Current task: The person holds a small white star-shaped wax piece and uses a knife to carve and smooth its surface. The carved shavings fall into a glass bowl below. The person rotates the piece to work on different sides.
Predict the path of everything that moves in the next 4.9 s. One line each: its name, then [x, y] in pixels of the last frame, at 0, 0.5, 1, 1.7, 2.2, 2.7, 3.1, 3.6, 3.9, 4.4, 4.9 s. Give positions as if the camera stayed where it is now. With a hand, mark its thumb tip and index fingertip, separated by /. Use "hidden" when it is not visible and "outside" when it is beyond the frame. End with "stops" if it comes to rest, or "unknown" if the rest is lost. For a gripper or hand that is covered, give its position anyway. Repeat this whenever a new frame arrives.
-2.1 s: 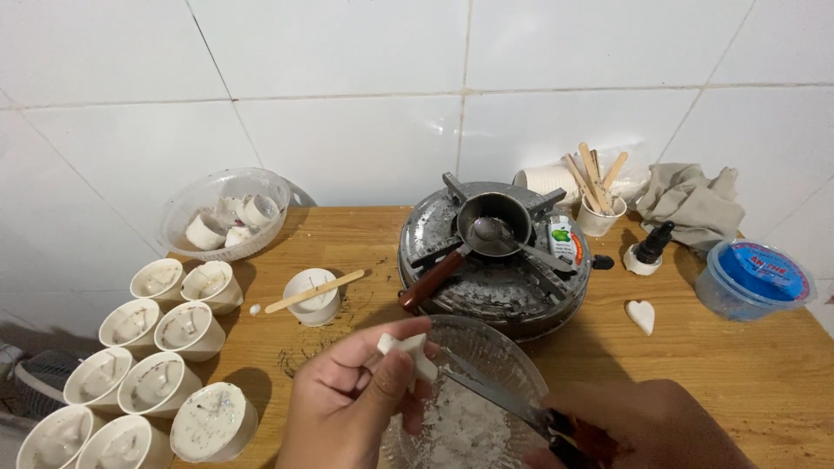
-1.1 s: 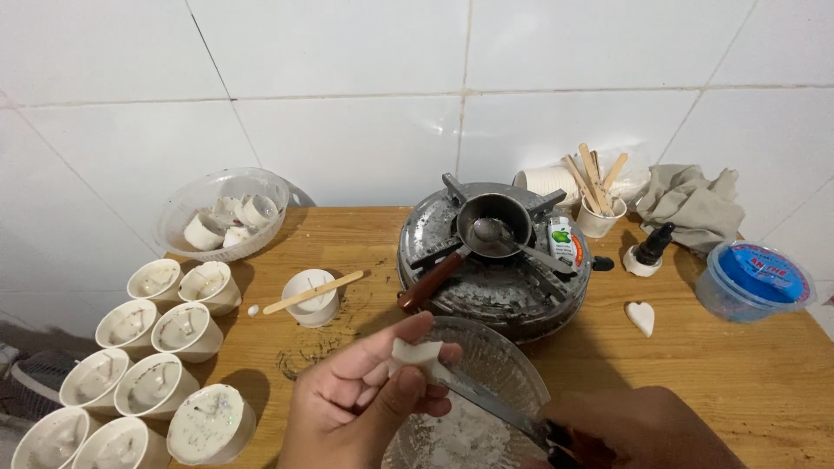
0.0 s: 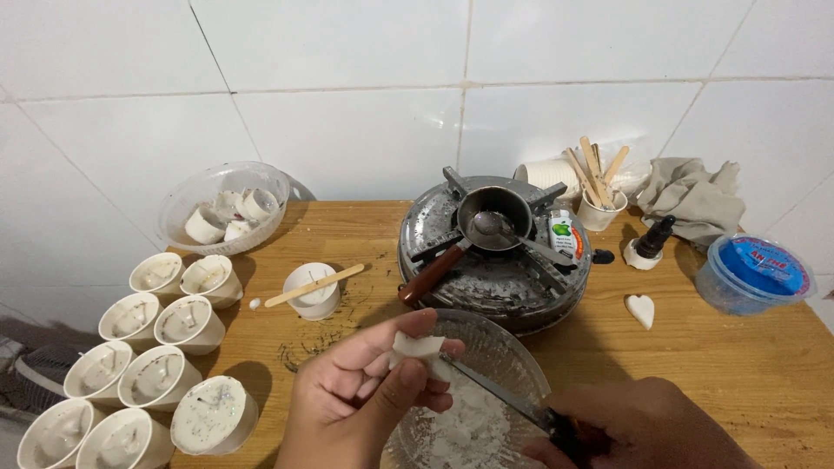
white star-shaped wax piece: [420, 350] [417, 346] [412, 350] [419, 352] [420, 352] [408, 339] [413, 334] [422, 334] [424, 334] [429, 342] [422, 342]
scissors with black and orange handles: [541, 418] [539, 419] [536, 418] [537, 425] [539, 425] [548, 406] [541, 393] [545, 406] [543, 418] [550, 407] [551, 400]
left hand: [420, 363]/[434, 315] [417, 360]/[431, 316] [413, 359]/[430, 326] [421, 365]/[435, 330] [421, 365]/[438, 331] [396, 340]/[412, 300] [413, 343]/[422, 302] [423, 350]/[429, 317] [427, 351]/[435, 308] [411, 340]/[434, 309] [413, 367]/[431, 308]
right hand: [530, 445]/[556, 447] [526, 445]/[563, 448] [530, 454]/[524, 420] [526, 457]/[545, 457] [529, 462]/[552, 448] [538, 431]/[589, 440] [544, 424]/[598, 425] [536, 455]/[552, 446] [530, 468]/[543, 458] [530, 461]/[548, 446] [530, 452]/[551, 441]

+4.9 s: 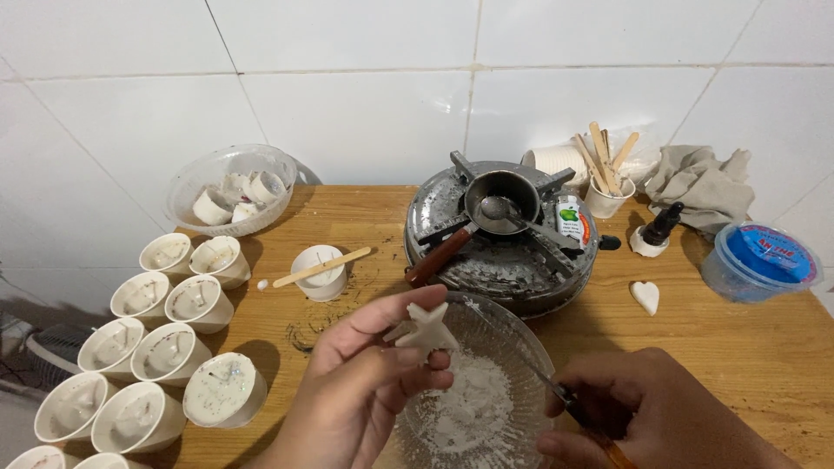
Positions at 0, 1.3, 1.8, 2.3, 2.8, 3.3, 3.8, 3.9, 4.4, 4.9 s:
white star-shaped wax piece: [427, 330] [425, 316] [416, 315] [429, 326] stops
scissors with black and orange handles: [556, 390] [556, 382] [554, 385] [549, 398] [544, 401] stops
left hand: [419, 355]/[437, 296] [444, 349]/[379, 272] [435, 335]/[391, 279] [433, 341]/[409, 290] [441, 339]/[410, 293] [440, 343]/[411, 299] [438, 341]/[412, 311] [442, 341]/[421, 304] [442, 341]/[431, 289] [436, 341]/[429, 298]
right hand: [533, 441]/[555, 430] [534, 423]/[555, 419] [535, 434]/[552, 417] [531, 455]/[551, 438] [534, 462]/[543, 436] [529, 450]/[564, 440] [531, 460]/[554, 442] [521, 458]/[565, 445] [525, 436]/[562, 444] [530, 428]/[579, 439]

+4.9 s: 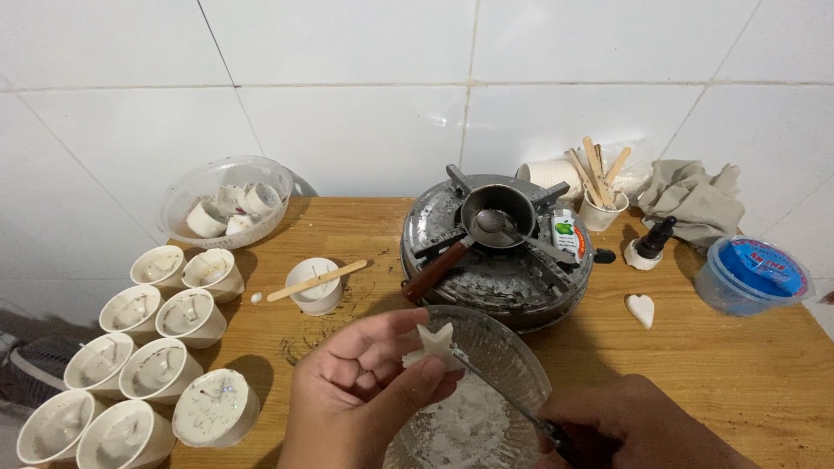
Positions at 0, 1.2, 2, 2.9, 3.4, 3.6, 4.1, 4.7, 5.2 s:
right hand: [532, 454]/[582, 467] [531, 451]/outside [531, 442]/[560, 460] [539, 463]/[566, 457] [540, 449]/[554, 452] [538, 451]/[548, 456] [537, 463]/[510, 445] [531, 448]/[559, 459] [531, 436]/[562, 455]

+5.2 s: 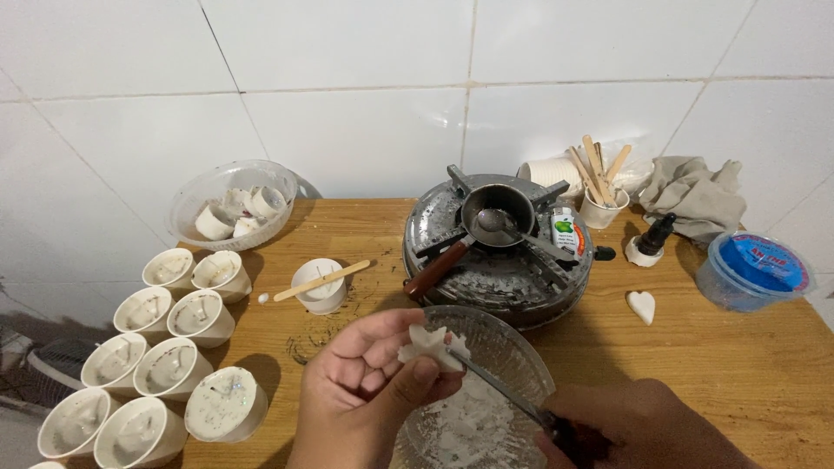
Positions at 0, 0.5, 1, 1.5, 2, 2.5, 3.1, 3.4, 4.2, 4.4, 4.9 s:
right hand: [534, 437]/[565, 456] [532, 451]/[546, 449] [529, 442]/[568, 458] [526, 437]/[555, 451] [546, 459]/[525, 439] [523, 451]/[552, 457] outside/[548, 452] [528, 462]/[526, 447] [532, 453]/[566, 461] [529, 446]/[550, 458] [539, 461]/[546, 451]

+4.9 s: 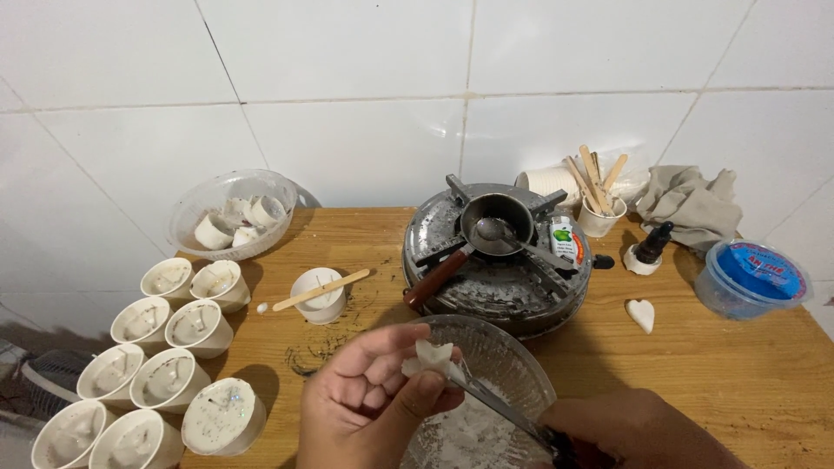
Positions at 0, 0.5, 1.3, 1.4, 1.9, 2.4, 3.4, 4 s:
white star-shaped wax piece: [433, 360] [432, 357] [439, 341] [430, 338] [452, 370] [480, 411] [418, 311] [423, 316]
scissors with black and orange handles: [540, 435] [541, 430] [578, 412] [580, 419] [577, 411] [628, 424] [560, 333] [554, 370]
left hand: [436, 375]/[427, 332] [434, 373]/[424, 330] [447, 357]/[441, 317] [441, 357]/[435, 314] [496, 434]/[478, 393] [487, 418]/[465, 354] [434, 336]/[413, 288] [425, 342]/[397, 293]
right hand: outside/[546, 461] [527, 452]/outside [571, 450]/[627, 447] [583, 465]/[637, 459] outside/[615, 439] outside [545, 376]/[555, 341] [534, 418]/[541, 382]

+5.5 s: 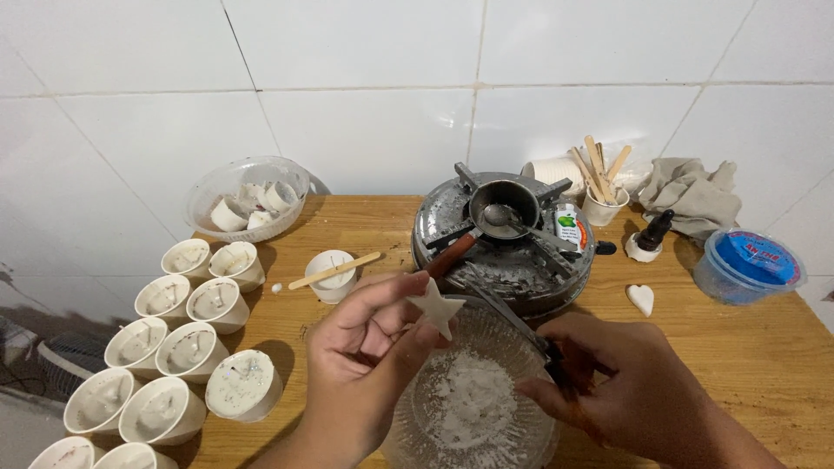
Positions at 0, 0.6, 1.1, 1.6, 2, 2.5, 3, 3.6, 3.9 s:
white star-shaped wax piece: [437, 309] [433, 313] [433, 312] [431, 311] [430, 309] [433, 305] [438, 309] [449, 339] [446, 342]
scissors with black and orange handles: [545, 348] [534, 383] [533, 389] [535, 386] [537, 387] [538, 382] [541, 366] [515, 377] [518, 379]
left hand: [434, 332]/[424, 287] [427, 328]/[418, 282] [427, 333]/[421, 280] [429, 329]/[423, 274] [426, 326]/[420, 273] [430, 326]/[424, 275] [433, 332]/[425, 310] [453, 344]/[430, 374] [450, 335]/[430, 370]
right hand: [522, 388]/[528, 348] [514, 439]/[531, 411] [507, 437]/[535, 420] [512, 431]/[543, 420] [522, 424]/[550, 425] [529, 419]/[564, 416] [529, 398]/[537, 384] [520, 401]/[540, 412] [529, 392]/[534, 392]

